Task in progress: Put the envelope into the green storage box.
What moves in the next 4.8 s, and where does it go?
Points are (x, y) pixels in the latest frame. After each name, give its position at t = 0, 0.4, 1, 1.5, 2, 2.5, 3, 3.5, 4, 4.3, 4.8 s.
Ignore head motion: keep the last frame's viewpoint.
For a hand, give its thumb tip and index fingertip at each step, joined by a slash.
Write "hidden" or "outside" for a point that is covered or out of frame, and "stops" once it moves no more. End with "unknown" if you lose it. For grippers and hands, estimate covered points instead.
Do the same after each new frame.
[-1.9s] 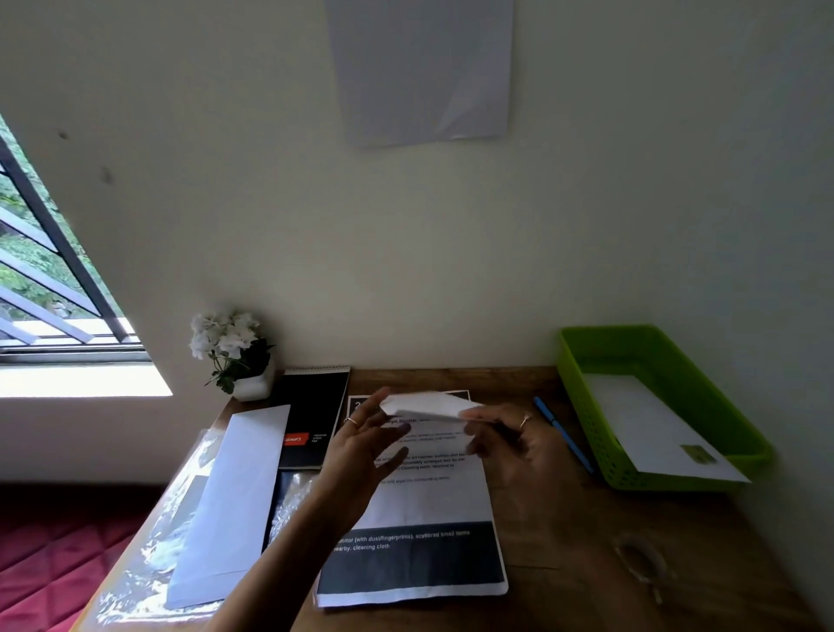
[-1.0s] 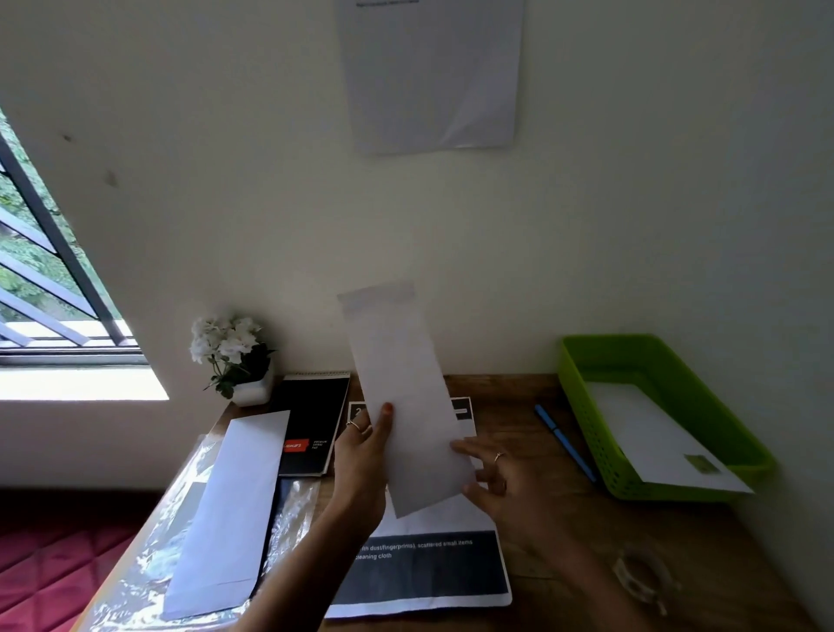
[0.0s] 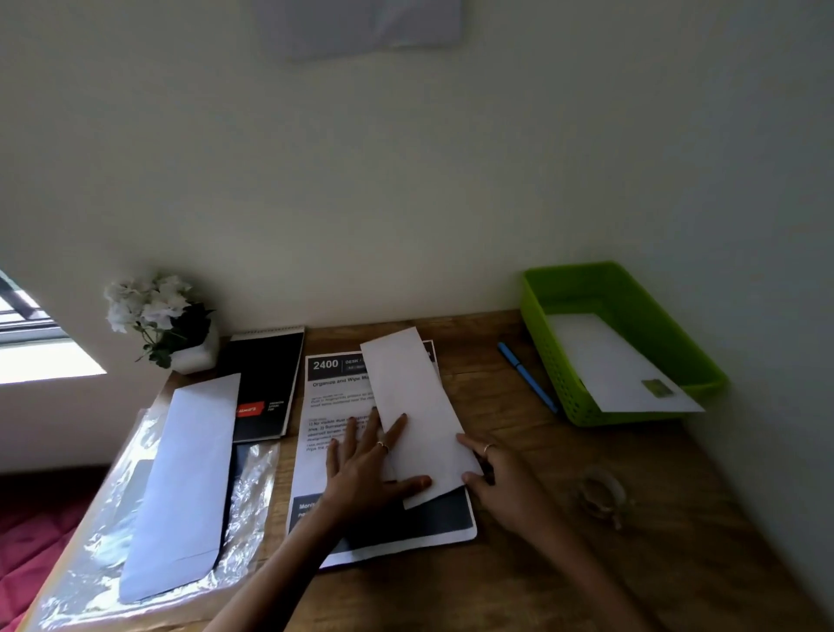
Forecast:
roll of stamp stickers: (602, 495) (602, 495) (592, 494) (559, 487) (536, 497) (523, 525) (497, 455) (488, 459) (494, 465) (540, 479) (573, 504)
blue-green stamp sticker: hidden hidden hidden hidden hidden hidden (511, 456) (501, 446) (557, 434) (573, 437) (546, 448)
left hand: (434, 479)/(399, 408) (435, 492)/(407, 416) (432, 491)/(405, 415) (453, 491)/(426, 406) (524, 497)/(537, 454) (524, 490)/(532, 477) (494, 464)/(496, 431) (482, 456)/(491, 443) (490, 456)/(493, 445) (526, 467)/(531, 449) (538, 466)/(543, 456)
right hand: (461, 470)/(455, 428) (514, 465)/(508, 424) (576, 488)/(568, 468) (538, 481)/(542, 456) (522, 452)/(522, 440) (524, 460)/(513, 449) (525, 458)/(510, 441) (502, 454)/(498, 433) (559, 435)/(553, 424) (576, 437)/(572, 428) (544, 449)/(547, 440)

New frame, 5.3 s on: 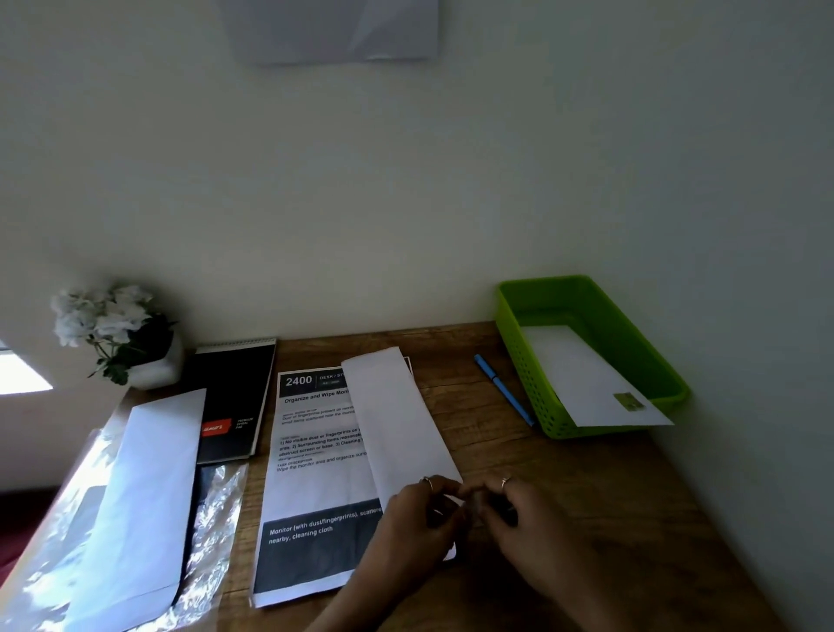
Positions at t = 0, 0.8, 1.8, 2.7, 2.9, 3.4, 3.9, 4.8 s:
blue-green stamp sticker: (457, 500) (449, 480) (444, 485) stops
left hand: (471, 504)/(476, 491) (435, 493)/(432, 451) (425, 494)/(417, 447) (427, 497)/(440, 465) (420, 495)/(436, 483) (416, 492)/(434, 478) (420, 495)/(434, 457) (429, 510)/(438, 461)
right hand: (472, 499)/(449, 487) (447, 469)/(447, 469) (445, 477)/(439, 456) (442, 480)/(442, 463) (438, 461)/(444, 461) (437, 475)/(444, 464) (442, 480)/(442, 470) (453, 481)/(445, 462)

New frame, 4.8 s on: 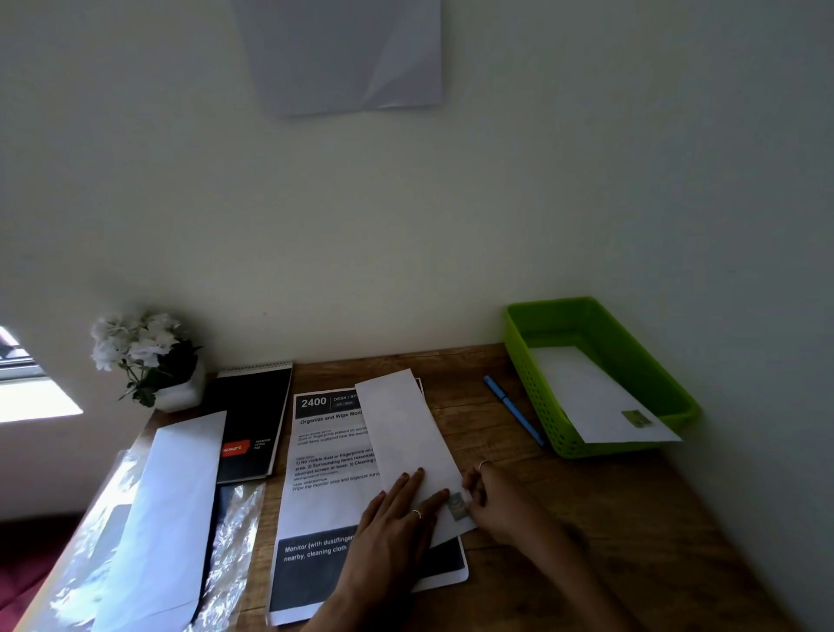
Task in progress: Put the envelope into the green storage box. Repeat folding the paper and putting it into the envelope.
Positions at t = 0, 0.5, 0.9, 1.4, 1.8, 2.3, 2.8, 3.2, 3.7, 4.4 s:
white envelope with blue-green stamp: (410, 453) (413, 457) (416, 452) (415, 441) (425, 392) (581, 369) (602, 399) (599, 399) (593, 390) (593, 390)
blue-green stamp sticker: (457, 506) (457, 505) (458, 505) (453, 497) (477, 462) (627, 415) (651, 422) (648, 425) (638, 413) (638, 413)
printed paper sheet: (364, 489) (364, 489) (364, 489) (364, 489) (364, 489) (364, 489) (364, 489) (364, 489) (364, 489) (373, 510)
left hand: (441, 527)/(449, 480) (413, 489)/(394, 444) (411, 478)/(406, 457) (404, 475)/(390, 440) (417, 445)/(409, 418) (451, 479)/(439, 428) (436, 498)/(426, 445) (437, 503)/(427, 448) (436, 509)/(428, 453) (451, 531)/(442, 472)
right hand: (464, 500)/(456, 481) (464, 507)/(459, 465) (463, 510)/(457, 470) (455, 476)/(461, 465) (472, 452)/(470, 433) (625, 411)/(620, 387) (668, 404)/(659, 400) (661, 411)/(683, 404) (663, 415)/(688, 405) (444, 481)/(440, 456)

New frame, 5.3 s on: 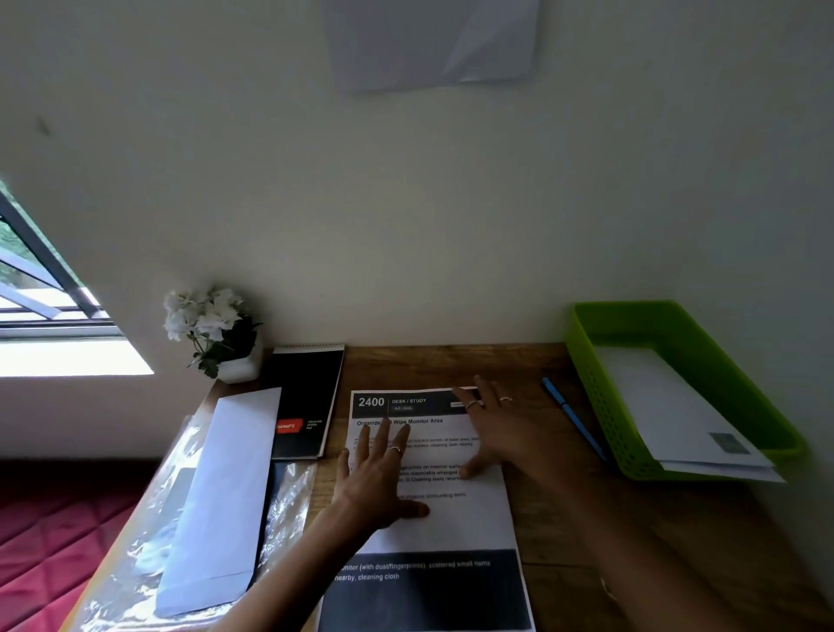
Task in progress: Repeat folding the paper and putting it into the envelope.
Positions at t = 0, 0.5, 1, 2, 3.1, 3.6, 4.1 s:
printed paper sheet: (421, 502) (419, 499) (418, 506) (425, 537) (422, 533) stops
left hand: (428, 506)/(402, 418) (426, 507)/(409, 410) (430, 506)/(413, 399) (422, 507)/(406, 439) (413, 477)/(392, 425) (406, 461)/(380, 416) (414, 464)/(386, 415)
right hand: (462, 474)/(459, 383) (462, 473)/(441, 378) (456, 465)/(431, 373) (440, 475)/(447, 446) (456, 458)/(476, 425) (451, 453)/(488, 417) (451, 466)/(462, 417)

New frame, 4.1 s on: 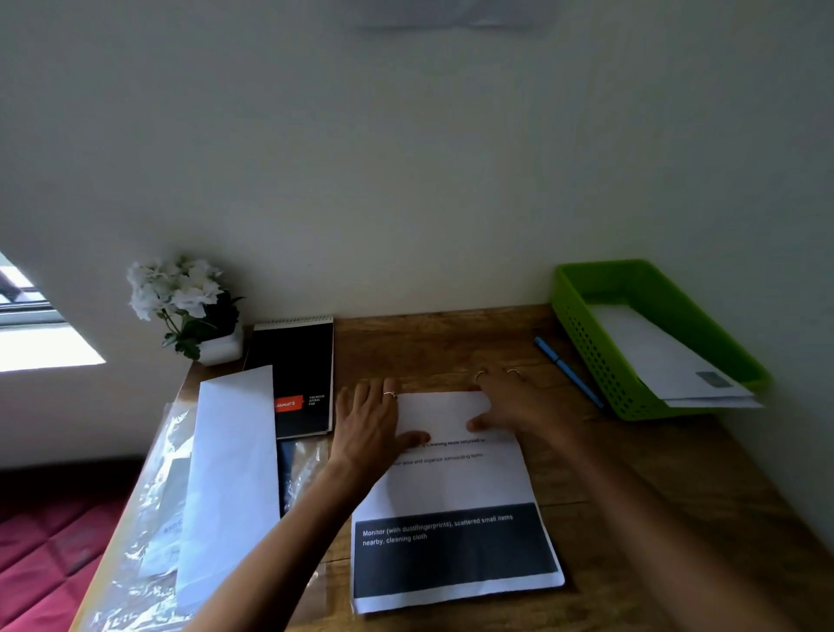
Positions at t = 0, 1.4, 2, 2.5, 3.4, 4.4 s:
printed paper sheet: (447, 490) (441, 460) (441, 459) (444, 460) (447, 440) (448, 434)
left hand: (431, 428)/(395, 384) (427, 440)/(422, 402) (431, 441)/(406, 397) (428, 443)/(391, 391) (421, 427)/(416, 419) (437, 465)/(426, 412)
right hand: (465, 427)/(468, 380) (451, 446)/(459, 401) (446, 436)/(453, 393) (459, 432)/(495, 383) (484, 398)/(473, 398) (448, 457)/(441, 410)

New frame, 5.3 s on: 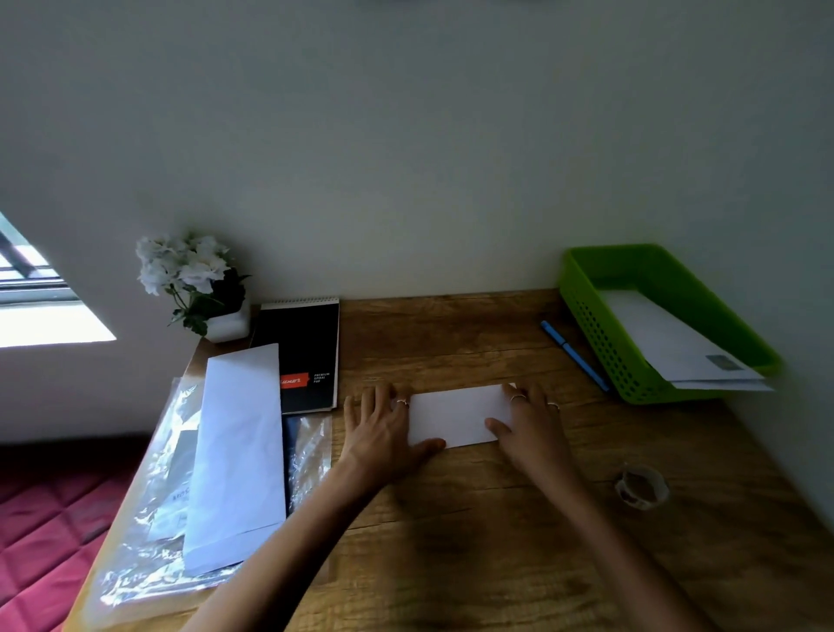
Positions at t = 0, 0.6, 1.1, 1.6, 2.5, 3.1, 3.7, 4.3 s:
printed paper sheet: (451, 417) (429, 411) (431, 391) (438, 385) (484, 370) (541, 365) (469, 423) (460, 415)
plain white envelope: (238, 453) (238, 453) (243, 450) (286, 420) (405, 363) (389, 305) (341, 308) (346, 308)
left hand: (442, 437)/(407, 383) (380, 395)/(369, 382) (298, 425)/(214, 403) (336, 398)/(258, 363) (426, 331)/(409, 348) (370, 265)/(400, 281) (318, 289)/(362, 289) (334, 301)/(386, 295)
right hand: (487, 413)/(508, 376) (481, 405)/(484, 388) (481, 399)/(485, 384) (489, 401)/(491, 381) (508, 400)/(516, 379) (564, 418)/(574, 408) (523, 467)/(518, 447) (479, 461)/(482, 436)

